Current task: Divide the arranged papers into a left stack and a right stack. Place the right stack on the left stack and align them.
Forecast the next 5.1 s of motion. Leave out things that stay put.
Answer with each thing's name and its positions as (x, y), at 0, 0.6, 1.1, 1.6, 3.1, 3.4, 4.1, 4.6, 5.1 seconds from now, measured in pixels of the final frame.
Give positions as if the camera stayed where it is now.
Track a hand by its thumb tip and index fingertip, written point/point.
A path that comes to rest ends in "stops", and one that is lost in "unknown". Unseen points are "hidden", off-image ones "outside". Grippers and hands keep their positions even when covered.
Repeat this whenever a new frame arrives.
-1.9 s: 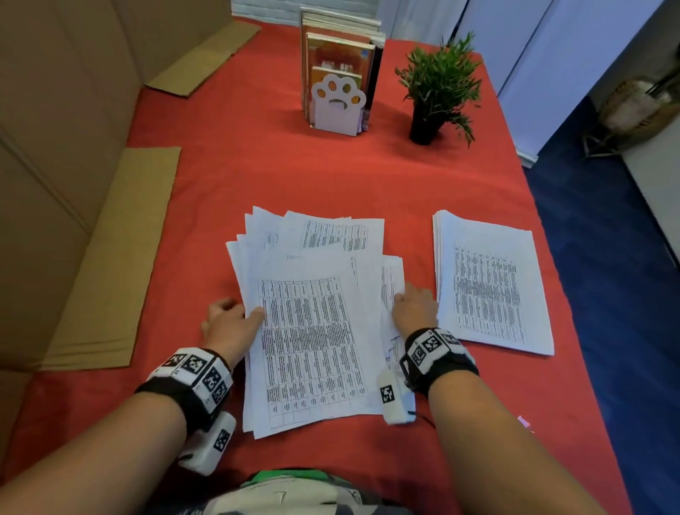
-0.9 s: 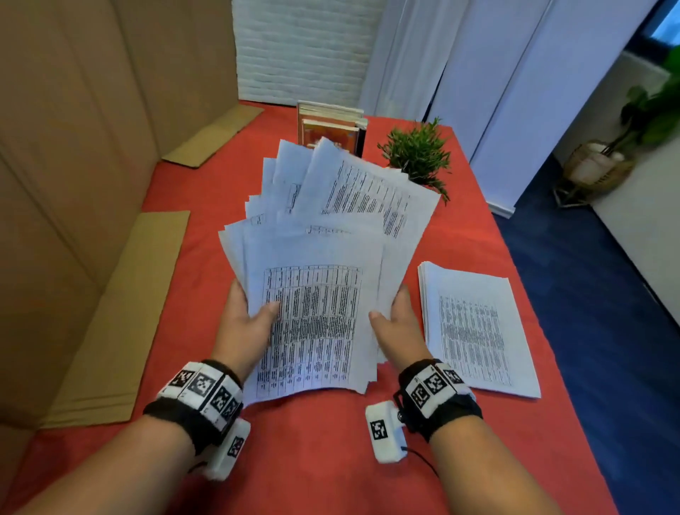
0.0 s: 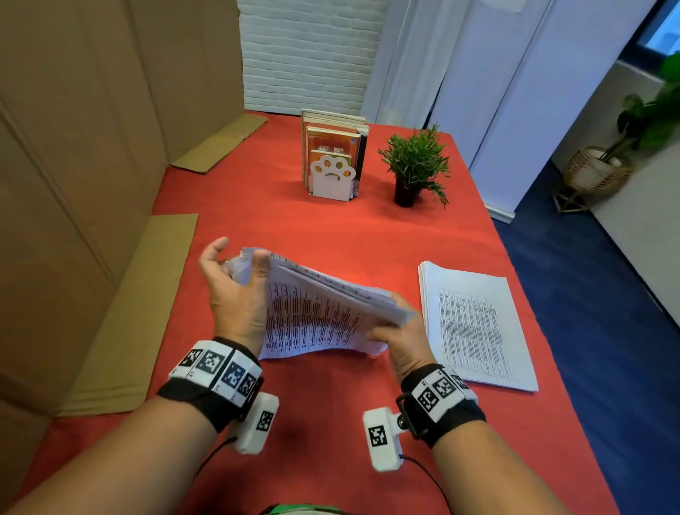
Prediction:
stack of printed papers: (317, 308) (319, 308) (313, 306) (321, 306) (325, 314) (328, 318) (315, 375) stops
left hand: (261, 256)/(231, 237) (280, 321)/(254, 274) (281, 320)/(263, 280) (284, 334)/(273, 301) (286, 315)/(286, 302) (292, 327)/(291, 310) (266, 367)/(270, 361) (264, 363)/(262, 359) (268, 364)/(269, 355)
right hand: (371, 338)/(361, 301) (366, 333)/(367, 291) (382, 290)/(379, 238) (376, 318)/(389, 270) (391, 291)/(389, 260) (358, 339)/(371, 301) (377, 368)/(369, 349) (361, 373)/(369, 363) (371, 375)/(364, 351)

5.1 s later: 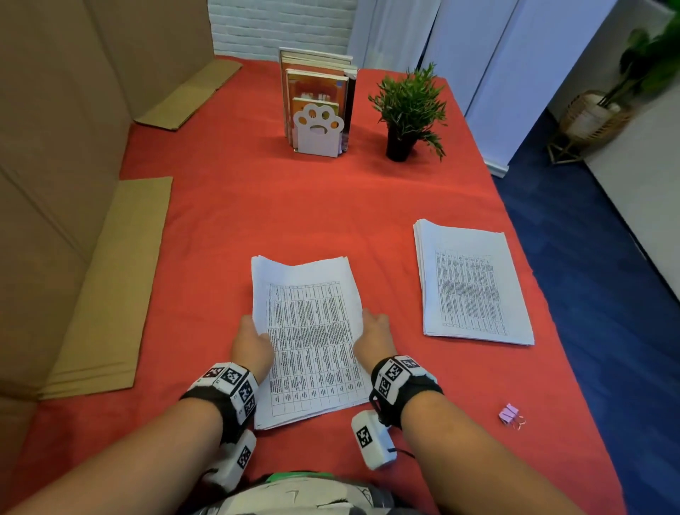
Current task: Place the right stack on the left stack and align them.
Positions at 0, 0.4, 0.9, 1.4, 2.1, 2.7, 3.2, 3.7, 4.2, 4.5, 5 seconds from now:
stack of printed papers: (309, 340) (351, 326) (371, 342) (348, 339) hidden hidden hidden hidden hidden hidden hidden
stack of printed papers: (471, 281) (471, 281) (473, 281) (474, 271) (347, 335) (380, 292) (387, 290) (401, 272) (382, 284) (383, 293) (383, 311)
left hand: (261, 334)/(262, 324) (297, 319)/(301, 315) (330, 337)/(324, 331) (299, 344)/(293, 334) (296, 331)/(288, 324) (324, 302)/(321, 274) (332, 293)/(336, 269) (332, 278)/(335, 257) (327, 273)/(332, 260) (339, 295)/(340, 282) (337, 317)/(339, 300)
right hand: (369, 339)/(361, 315) (453, 308)/(445, 302) (518, 316)/(524, 317) (526, 299)/(516, 290) (399, 353)/(398, 332) (422, 303)/(427, 274) (454, 281)/(484, 219) (373, 286)/(339, 233) (440, 270)/(444, 246) (434, 290)/(441, 265) (436, 310)/(434, 301)

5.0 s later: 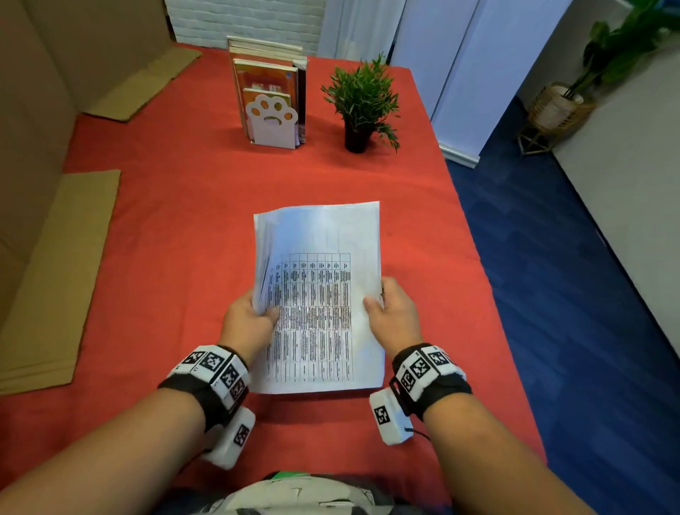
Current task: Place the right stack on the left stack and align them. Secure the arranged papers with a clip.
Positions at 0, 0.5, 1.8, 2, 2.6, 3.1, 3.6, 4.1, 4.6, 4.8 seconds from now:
stack of printed papers: (318, 299) (309, 354) (303, 351) (300, 352) (300, 360) (299, 357) stops
purple binder clip: hidden hidden (312, 333) (314, 332) (314, 333) (310, 271) (301, 276) (301, 273) (307, 278) (308, 274)
left hand: (276, 307)/(277, 290) (265, 361)/(265, 346) (266, 359)/(266, 348) (269, 343)/(261, 335) (293, 280)/(291, 279) (293, 278)/(291, 276) (297, 279)/(295, 279) (294, 277)/(289, 278) (298, 277)/(294, 278) (298, 275)/(296, 275)
right hand: (371, 297)/(370, 288) (447, 385)/(449, 369) (323, 325)/(318, 331) (324, 324)/(320, 326) (320, 323)/(311, 322) (320, 263)/(304, 255) (312, 271)/(303, 267) (319, 304)/(301, 282) (322, 296)/(303, 267) (330, 288)/(307, 256)

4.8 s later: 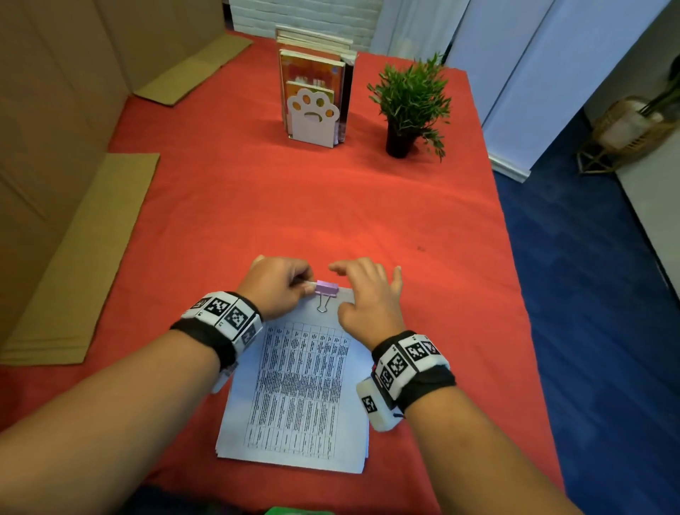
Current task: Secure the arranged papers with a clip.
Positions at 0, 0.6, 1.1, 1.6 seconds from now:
stack of printed papers: (301, 378) (312, 328) (347, 304) (387, 247)
purple binder clip: (326, 289) (296, 245) (341, 233) (392, 199)
left hand: (316, 288)/(313, 288) (280, 250)/(281, 254) (274, 291)/(252, 253) (251, 400)/(237, 331)
right hand: (348, 307)/(328, 270) (359, 297)/(378, 259) (405, 330)/(397, 326) (443, 279)/(437, 264)

